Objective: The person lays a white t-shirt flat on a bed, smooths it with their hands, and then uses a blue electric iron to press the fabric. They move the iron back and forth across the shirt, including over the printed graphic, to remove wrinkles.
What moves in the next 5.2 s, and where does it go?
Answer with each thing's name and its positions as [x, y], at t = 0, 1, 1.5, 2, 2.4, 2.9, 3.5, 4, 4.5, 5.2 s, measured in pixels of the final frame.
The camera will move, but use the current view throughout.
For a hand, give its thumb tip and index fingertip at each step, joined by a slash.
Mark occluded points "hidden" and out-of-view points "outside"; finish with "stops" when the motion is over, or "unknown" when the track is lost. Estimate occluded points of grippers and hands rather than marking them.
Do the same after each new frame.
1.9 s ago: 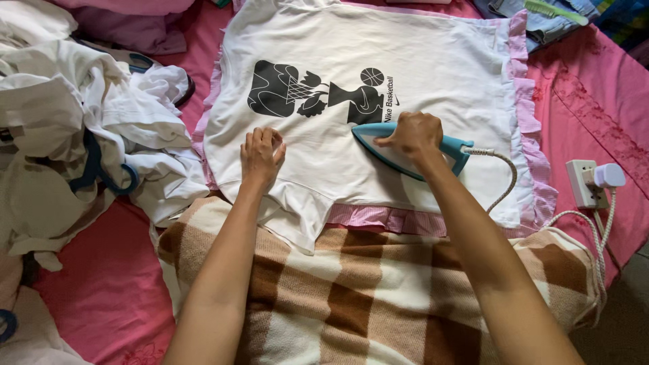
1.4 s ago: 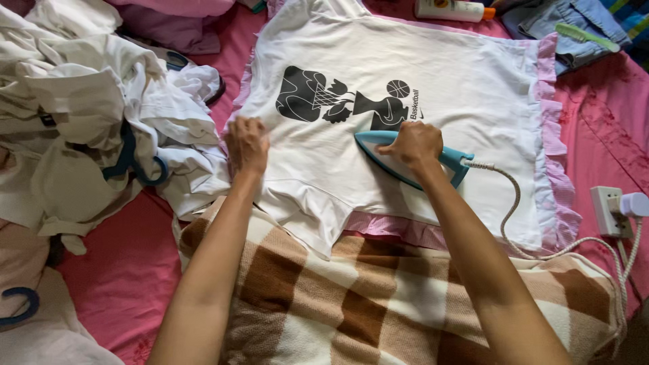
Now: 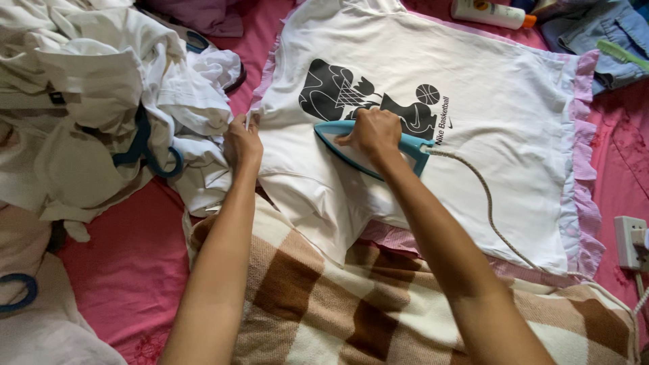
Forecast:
blue electric iron: [373, 149] [418, 176] [412, 191] [422, 203] [437, 205] [438, 200] [437, 203] [425, 201] [408, 200] [397, 187]
left hand: [255, 114]/[249, 123] [255, 125]/[247, 133] [257, 141]/[252, 134] [328, 159]/[315, 144] [353, 215]/[351, 211] [344, 223]/[338, 226] [340, 221]/[335, 230] [339, 219]/[336, 224] [338, 219]/[335, 227] [339, 221]/[335, 229]
right hand: [334, 145]/[367, 135] [377, 177]/[414, 173] [374, 194]/[412, 190] [381, 207]/[420, 201] [394, 215]/[433, 202] [398, 216]/[430, 197] [399, 225]/[424, 201] [386, 217]/[417, 200] [368, 210]/[397, 196] [356, 185]/[392, 182]

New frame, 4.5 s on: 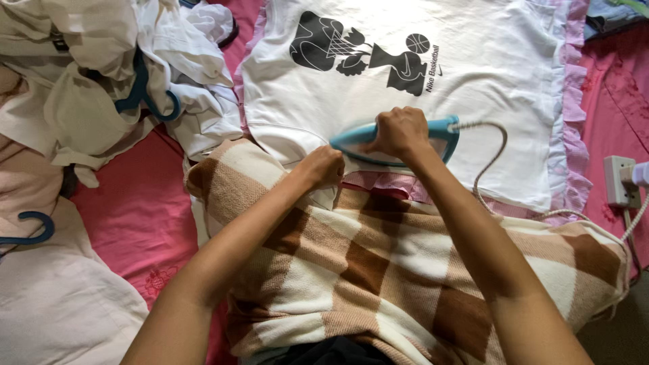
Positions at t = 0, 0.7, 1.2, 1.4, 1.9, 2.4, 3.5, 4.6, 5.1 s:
blue electric iron: [398, 142] [387, 132] [383, 128] [374, 136] [365, 128] [355, 128] [314, 107] [307, 103] [303, 102]
left hand: [334, 169]/[331, 176] [335, 171]/[332, 178] [340, 174]/[335, 177] [337, 175]/[335, 176] [338, 177]/[337, 177] [246, 99]/[231, 107] [262, 134]/[245, 121] stops
right hand: [360, 154]/[388, 140] [348, 132]/[383, 128] [345, 127]/[379, 129] [336, 138]/[368, 130] [326, 129]/[357, 124] [320, 135]/[350, 121] [278, 120]/[307, 101] [273, 115]/[299, 94] [268, 114]/[291, 93]

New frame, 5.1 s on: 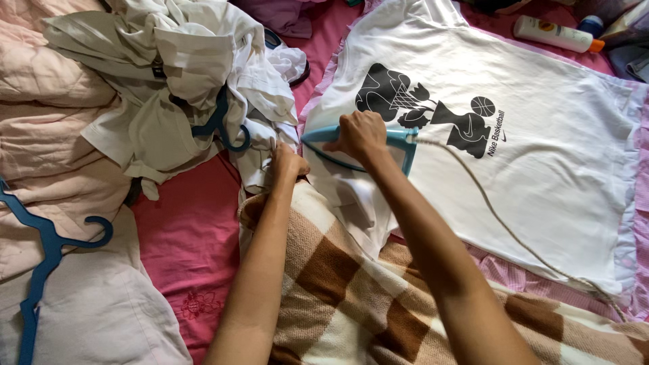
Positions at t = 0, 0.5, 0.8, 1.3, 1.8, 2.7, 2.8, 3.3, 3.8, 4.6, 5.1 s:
blue electric iron: [360, 147] [361, 142] [359, 154] [357, 157] [378, 155] [379, 141] [381, 151] [378, 146] [371, 139] [352, 122] [355, 130]
left hand: [308, 169]/[297, 154] [307, 171]/[297, 156] [308, 171]/[298, 156] [306, 172]/[298, 158] [307, 167]/[298, 152] [327, 90]/[321, 88] [326, 90]/[321, 87] [326, 84]/[322, 87] [317, 100]/[308, 108] [311, 101]/[305, 109] [309, 102]/[302, 109]
right hand: [324, 153]/[350, 137] [324, 141]/[349, 130] [324, 153]/[347, 141] [323, 151]/[347, 143] [340, 152]/[366, 146] [342, 131]/[371, 133] [347, 144]/[378, 142] [356, 130]/[379, 131] [347, 118]/[370, 116] [327, 100]/[347, 100] [329, 108]/[349, 106]

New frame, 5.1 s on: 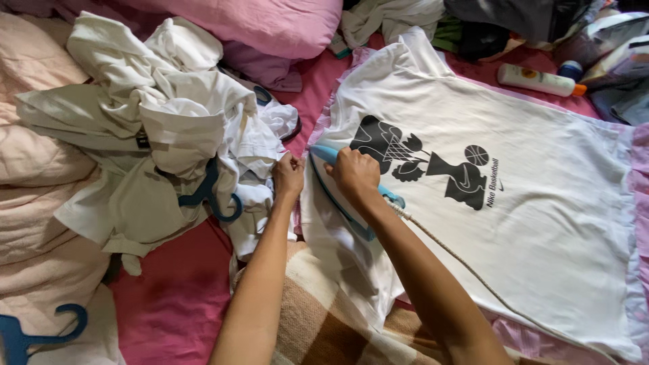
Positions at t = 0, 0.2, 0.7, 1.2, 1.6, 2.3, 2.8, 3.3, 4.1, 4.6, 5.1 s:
blue electric iron: [353, 190] [384, 217] [406, 222] [419, 229] [416, 220] [452, 241] [450, 231] [448, 229] [456, 238] [458, 237] [463, 240]
left hand: [302, 157]/[295, 165] [300, 159]/[294, 165] [304, 155]/[298, 161] [304, 155]/[298, 159] [311, 154]/[312, 143] [375, 183]/[379, 161] [393, 191]/[398, 173] stops
right hand: [325, 168]/[345, 164] [357, 194]/[378, 192] [380, 199]/[403, 198] [394, 206]/[418, 204] [392, 198]/[417, 197] [429, 212]/[454, 221] [427, 203]/[450, 213] [427, 199]/[450, 207] [438, 204]/[461, 212] [441, 203]/[463, 213] [440, 209]/[465, 217]

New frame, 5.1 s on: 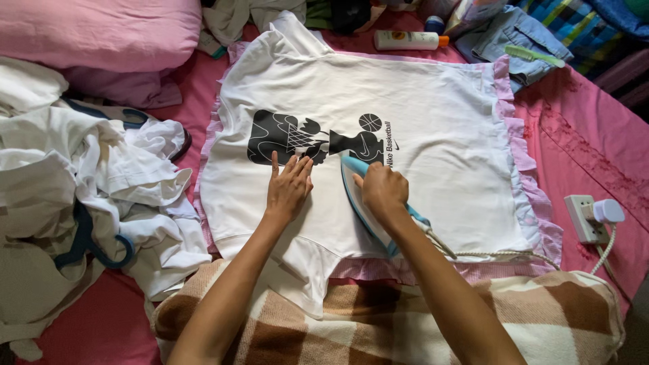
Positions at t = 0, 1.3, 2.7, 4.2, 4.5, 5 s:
blue electric iron: [379, 203] [448, 207] [427, 205] [439, 198] [434, 184] [448, 190]
left hand: [310, 178]/[309, 159] [376, 172]/[380, 147] [365, 165]/[371, 148] [369, 158]/[374, 142] [369, 161]/[378, 140] [381, 162]/[380, 139]
right hand: [352, 179]/[376, 180] [421, 188]/[444, 185] [401, 183]/[422, 184] [417, 174]/[439, 177] [413, 160]/[432, 162] [430, 162]/[451, 166]

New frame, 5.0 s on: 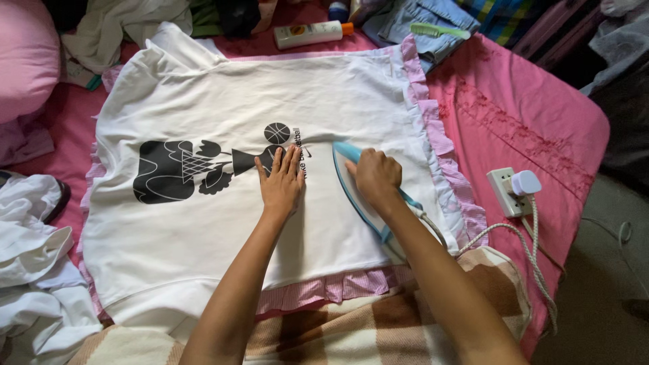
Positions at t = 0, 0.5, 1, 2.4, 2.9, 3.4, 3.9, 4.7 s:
blue electric iron: [372, 190] [388, 186] [401, 186] [428, 183] [428, 177] [411, 181] [411, 170] [418, 177]
left hand: [302, 171]/[297, 147] [303, 173]/[298, 149] [303, 173]/[298, 148] [305, 165]/[301, 141] [309, 157]/[307, 129] [345, 105]/[343, 99] [378, 77]/[380, 74] [352, 75]/[358, 52]
right hand: [348, 164]/[370, 163] [365, 162]/[389, 161] [380, 162]/[403, 161] [409, 155]/[432, 160] [412, 150]/[432, 157] [394, 155]/[416, 162] [392, 151]/[415, 159] [400, 158]/[420, 165]

